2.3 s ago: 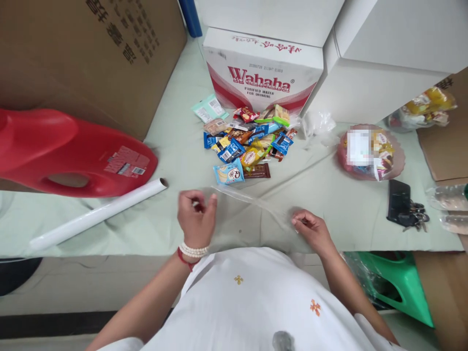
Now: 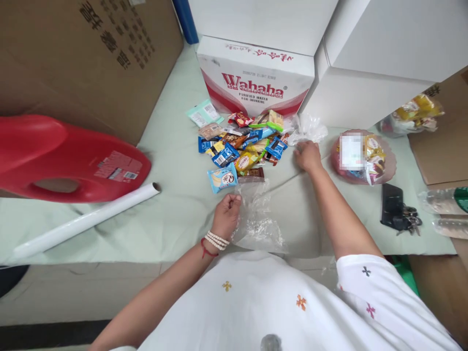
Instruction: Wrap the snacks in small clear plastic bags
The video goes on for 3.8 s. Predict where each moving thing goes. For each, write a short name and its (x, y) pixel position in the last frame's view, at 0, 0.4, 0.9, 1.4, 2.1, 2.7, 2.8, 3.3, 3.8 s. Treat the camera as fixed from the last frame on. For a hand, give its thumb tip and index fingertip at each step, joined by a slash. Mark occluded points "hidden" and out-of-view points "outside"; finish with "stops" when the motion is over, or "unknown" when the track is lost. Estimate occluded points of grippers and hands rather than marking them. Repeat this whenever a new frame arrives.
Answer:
clear plastic bag (thin film sheet): (260, 216) (257, 218) (253, 213) (261, 224) (260, 225) (266, 224) stops
light blue snack packet: (223, 177) (223, 177) (223, 177) (223, 177) (223, 177) (223, 177) (223, 177) (246, 188) (274, 216)
small crumpled clear plastic bag: (298, 138) (298, 148) stops
left hand: (244, 196)/(240, 204) (241, 194)/(247, 199) (239, 194)/(247, 196) (265, 204)/(264, 212) (219, 198)/(215, 193) (246, 243)/(251, 214) (246, 244)/(251, 214) (245, 247)/(248, 212) (232, 237)/(241, 212)
right hand: (295, 150)/(295, 148) (296, 177)/(294, 181) (267, 204)/(267, 203) (266, 209)/(265, 208) (299, 199)/(301, 201) (289, 184)/(284, 180) (246, 185)/(241, 184) (246, 197)/(237, 176) (285, 239)/(282, 212)

